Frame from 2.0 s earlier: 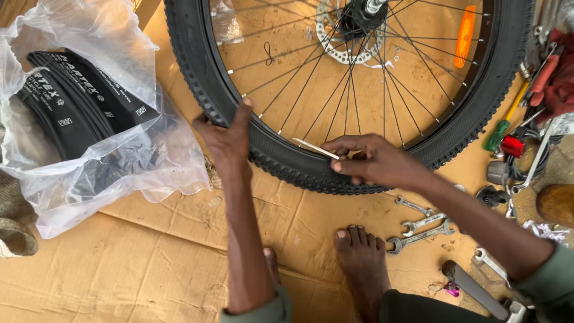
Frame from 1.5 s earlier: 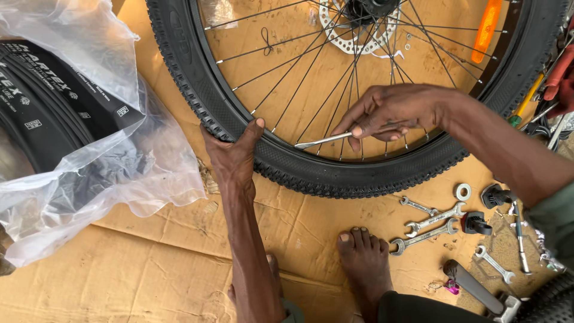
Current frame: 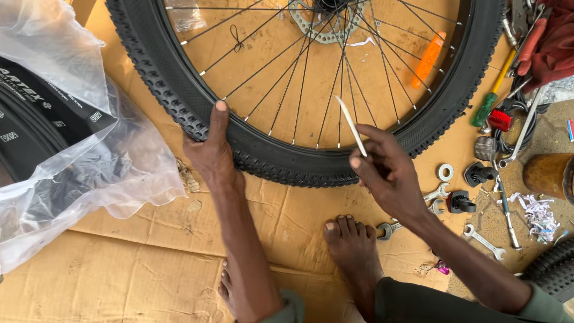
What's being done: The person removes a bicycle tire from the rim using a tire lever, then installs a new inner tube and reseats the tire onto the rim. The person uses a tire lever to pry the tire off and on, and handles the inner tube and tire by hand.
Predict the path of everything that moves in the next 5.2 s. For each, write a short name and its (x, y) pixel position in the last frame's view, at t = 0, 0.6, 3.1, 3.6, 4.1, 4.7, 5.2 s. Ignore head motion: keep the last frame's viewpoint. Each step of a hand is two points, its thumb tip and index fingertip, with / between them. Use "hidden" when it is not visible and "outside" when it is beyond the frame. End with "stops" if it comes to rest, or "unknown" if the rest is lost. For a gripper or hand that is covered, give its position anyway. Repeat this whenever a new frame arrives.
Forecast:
bicycle wheel with knobby black tire: (323, 27) (315, 2) (322, 8) (320, 17) (320, 13) outside outside
flat screwdriver with brown handle: (361, 146) (467, 165) (446, 157) stops
black inner tube with brass valve: hidden hidden hidden hidden (141, 165) (320, 99) (345, 109)
left hand: (223, 103)/(206, 105) (181, 75)/(132, 83) unknown
right hand: (354, 164)/(359, 130) (442, 173)/(463, 164) (374, 144)/(377, 128) (343, 194)/(350, 154) (341, 197)/(350, 154) outside (362, 89)/(379, 24)

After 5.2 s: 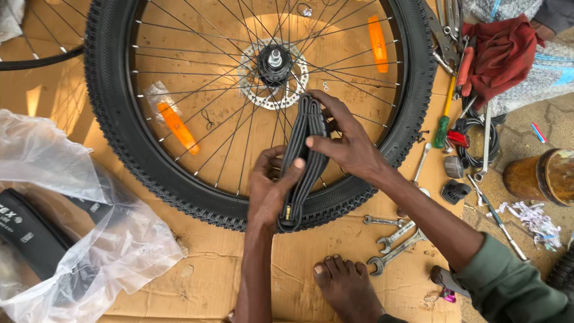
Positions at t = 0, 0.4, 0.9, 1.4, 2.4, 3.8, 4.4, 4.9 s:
black inner tube with brass valve: (302, 161) (240, 173) (260, 171) (260, 164) (265, 171) (261, 146) (274, 181) (278, 199)
left hand: (301, 163)/(287, 148) (228, 145)/(208, 139) (186, 158)/(150, 152) (116, 177)/(70, 162) (106, 151)/(102, 146) (225, 171)/(239, 133) (233, 190)/(250, 182) (238, 208)/(260, 195)
right hand: (308, 145)/(311, 92) (310, 244)/(293, 207) (359, 155)/(380, 128) (387, 133)/(397, 113) (459, 104)/(460, 102) (317, 156)/(300, 136) (331, 195)/(311, 178) (324, 221)/(311, 205)

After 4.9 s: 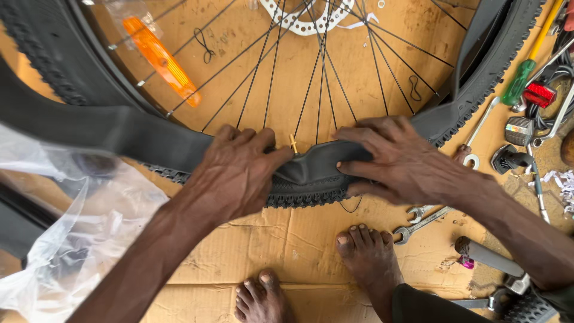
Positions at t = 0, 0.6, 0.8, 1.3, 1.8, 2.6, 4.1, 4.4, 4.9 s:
left hand: (255, 174)/(281, 157) (288, 175)/(290, 154) (279, 176)/(291, 156) (292, 171)/(298, 153) (292, 175)/(296, 164) (293, 172)/(295, 159) (295, 171)/(297, 157) (294, 171)/(299, 154) (290, 169)/(295, 156)
right hand: (358, 192)/(345, 173) (315, 200)/(307, 160) (321, 185)/(311, 168) (316, 163)/(320, 141) (302, 161)/(308, 148) (303, 154)/(312, 142) (303, 175)/(299, 154) (304, 162)/(305, 149) (301, 158)/(310, 144)

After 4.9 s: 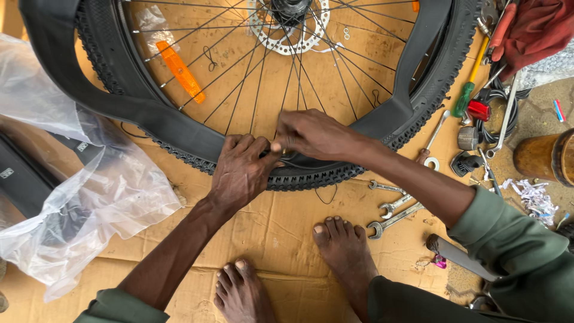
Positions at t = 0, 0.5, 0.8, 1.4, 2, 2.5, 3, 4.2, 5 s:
right hand: (281, 150)/(290, 141) (283, 148)/(293, 142) (284, 145)/(290, 137) (280, 147)/(286, 142) (283, 144)/(291, 136) (281, 142)/(291, 137) (279, 144)/(281, 138) (281, 138)/(290, 134) (280, 138)/(284, 134)

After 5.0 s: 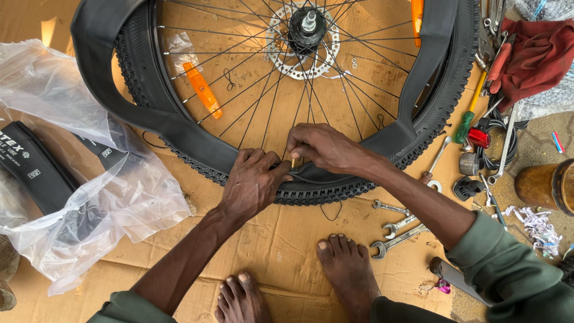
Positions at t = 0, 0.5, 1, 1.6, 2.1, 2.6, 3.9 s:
bicycle wheel with knobby black tire: (305, 34) (305, 34) (305, 34) (305, 34) (305, 34) (305, 34) (292, 53)
black inner tube with brass valve: (298, 172) (300, 167) (299, 165) (299, 165) (296, 166) (292, 163) (301, 184)
small brass valve nut: (293, 157) (361, 196) (372, 203) hidden hidden hidden hidden
left hand: (287, 178)/(287, 165) (290, 170)/(287, 164) (281, 166)/(284, 162) (278, 163)/(288, 161) (272, 171)/(283, 163) (298, 207)/(290, 177) (281, 207)/(289, 174)
right hand: (290, 155)/(293, 151) (369, 209)/(367, 204) (377, 209)/(378, 198) (319, 175)/(312, 158) (329, 179)/(306, 165) (319, 169)/(305, 162) (314, 216)/(313, 185)

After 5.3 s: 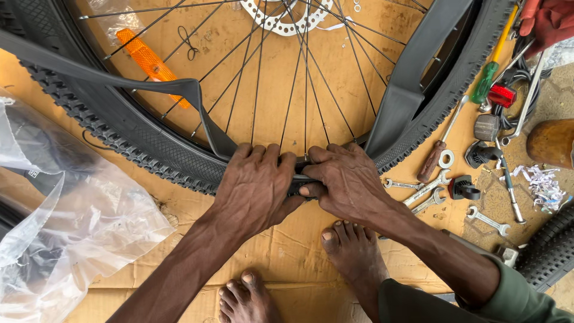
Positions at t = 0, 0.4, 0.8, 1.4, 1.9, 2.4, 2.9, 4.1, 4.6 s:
bicycle wheel with knobby black tire: (287, 11) (287, 10) (289, 17) (300, 36) (301, 10) outside outside outside outside
black inner tube with brass valve: (300, 169) (302, 170) (304, 171) (308, 165) (309, 161) (305, 159) stops
small brass valve nut: hidden hidden hidden hidden (370, 178) (297, 139) stops
left hand: (299, 201)/(279, 165) (301, 200)/(281, 168) (294, 197)/(286, 169) (294, 189)/(288, 168) (288, 184)/(287, 166) (283, 176)/(287, 157) (289, 171)/(287, 153) stops
right hand: (301, 193)/(310, 182) (310, 192)/(310, 183) (307, 190)/(309, 183) (383, 158)/(389, 157) (379, 188)/(374, 180) (307, 139)/(297, 134) (301, 143)/(296, 143) stops

